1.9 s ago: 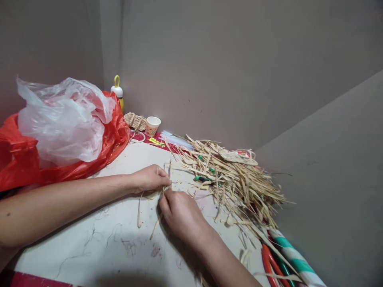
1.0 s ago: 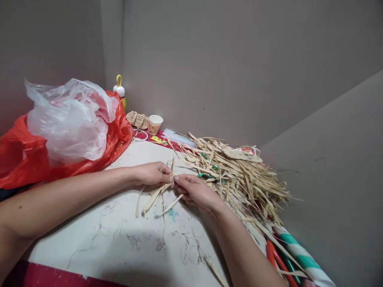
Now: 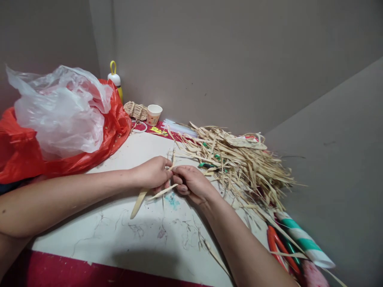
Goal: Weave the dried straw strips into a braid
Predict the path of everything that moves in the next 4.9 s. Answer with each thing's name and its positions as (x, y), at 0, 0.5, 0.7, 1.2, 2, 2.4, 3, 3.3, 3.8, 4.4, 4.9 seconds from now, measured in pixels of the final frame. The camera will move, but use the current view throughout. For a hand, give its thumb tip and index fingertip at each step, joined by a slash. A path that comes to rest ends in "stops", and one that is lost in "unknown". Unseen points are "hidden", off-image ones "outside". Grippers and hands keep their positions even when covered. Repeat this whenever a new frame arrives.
partly woven straw braid: (171, 173) (171, 174) (173, 173) (174, 172) (170, 175) (170, 176) (168, 177) (169, 174) (169, 167) (171, 167) (164, 163)
bent dried straw strip: hidden hidden hidden hidden hidden hidden (169, 211) (172, 220) (167, 209) stops
left hand: (174, 177)/(178, 179) (172, 183)/(176, 181) (177, 181)/(177, 183) (175, 170)/(175, 176) (167, 172)/(166, 177) (171, 173)/(164, 176) (171, 171)/(165, 175) (175, 169)/(171, 174) (179, 163)/(177, 169) (179, 165)/(172, 169) (174, 160)/(172, 165)
right hand: (171, 170)/(177, 178) (169, 173)/(178, 179) (171, 171)/(178, 177) (172, 169)/(175, 176) (168, 175)/(173, 181) (168, 178)/(173, 185) (172, 179)/(177, 188) (165, 189)/(164, 194) (209, 158)/(211, 174) (174, 169)/(180, 180) (163, 205)/(172, 204)

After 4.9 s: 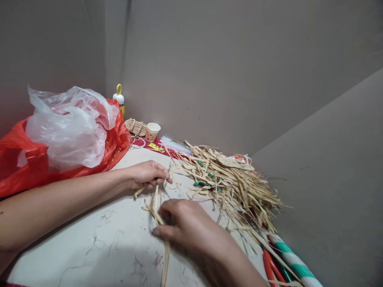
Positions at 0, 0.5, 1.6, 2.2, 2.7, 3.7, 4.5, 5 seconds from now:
partly woven straw braid: (164, 180) (164, 184) (166, 188) (166, 188) (166, 189) (164, 190) (162, 192) (161, 193)
bent dried straw strip: (164, 231) (200, 211) (191, 195) (198, 183) (176, 208) stops
left hand: (173, 178)/(171, 183) (174, 182)/(173, 187) (175, 186)/(172, 191) (173, 187)/(172, 192) (173, 189)/(171, 193) (171, 189)/(169, 195) (172, 191)/(165, 195) (171, 194)/(165, 196)
right hand: (162, 226)/(171, 224) (197, 181)/(191, 192) (197, 182)/(200, 187) (219, 170)/(215, 177) (216, 176)/(218, 176) (238, 138)/(237, 138) unknown

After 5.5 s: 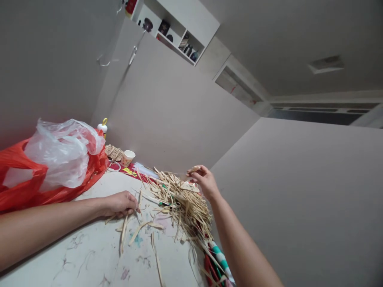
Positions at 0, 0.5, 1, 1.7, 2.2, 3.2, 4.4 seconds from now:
partly woven straw braid: (134, 210) (135, 208) (136, 209) (137, 207) (137, 206) (138, 206) (142, 206)
bunch of dried straw strips: (193, 171) (165, 207) (158, 211) (160, 209) (164, 202) (152, 224) (152, 229)
right hand: (190, 173)/(189, 170) (182, 212)/(168, 204) (161, 192)/(163, 198) (171, 191)/(170, 190) (164, 181)/(163, 187) (148, 202)/(152, 206) (149, 209)/(153, 215)

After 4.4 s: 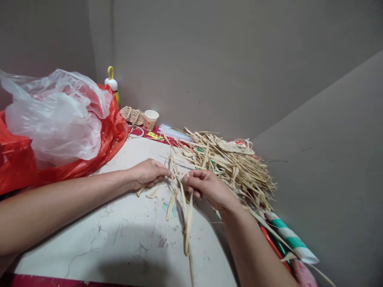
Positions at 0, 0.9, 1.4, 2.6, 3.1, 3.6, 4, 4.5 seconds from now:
bunch of dried straw strips: (187, 203) (193, 204) (191, 204) (171, 205) (172, 209) (171, 210) (171, 210) (169, 205)
right hand: (180, 180)/(187, 186) (191, 174)/(185, 178) (198, 173)/(197, 169) (167, 182)/(173, 187) (173, 184)/(179, 196) (174, 186)/(173, 194) (174, 185)/(173, 194) (180, 174)/(181, 179)

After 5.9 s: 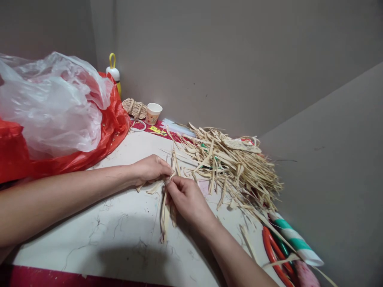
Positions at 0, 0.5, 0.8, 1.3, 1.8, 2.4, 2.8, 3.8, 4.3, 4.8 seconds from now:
bunch of dried straw strips: (166, 206) (172, 212) (171, 203) (174, 204) (173, 202) (174, 203) (173, 203) (172, 201) (169, 200) (169, 202)
left hand: (173, 175)/(167, 178) (176, 176)/(173, 179) (177, 173)/(174, 176) (177, 173)/(176, 179) (176, 174)/(174, 178) (175, 175)/(173, 180) (172, 173)/(174, 180) (175, 176)/(175, 182) (171, 182)/(173, 180) (176, 172)/(167, 176)
right hand: (167, 179)/(167, 196) (165, 187)/(165, 193) (182, 169)/(185, 177) (174, 181)/(175, 177) (170, 178)/(176, 182) (173, 176)/(175, 180) (172, 174)/(177, 180) (172, 171)/(171, 179) (171, 173)/(173, 182) (170, 175)/(169, 180)

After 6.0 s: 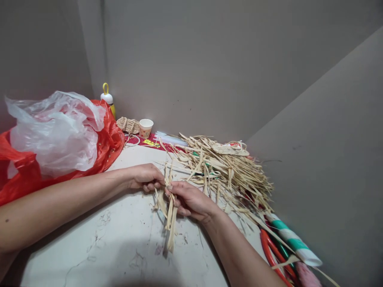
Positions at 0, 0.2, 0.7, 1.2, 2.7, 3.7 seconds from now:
bunch of dried straw strips: (171, 216) (171, 216) (174, 212) (174, 212) (172, 208) (170, 212)
left hand: (167, 185)/(160, 185) (169, 186)/(164, 189) (172, 187)/(164, 185) (170, 187)/(165, 186) (171, 185)/(157, 185) (167, 197)/(171, 196)

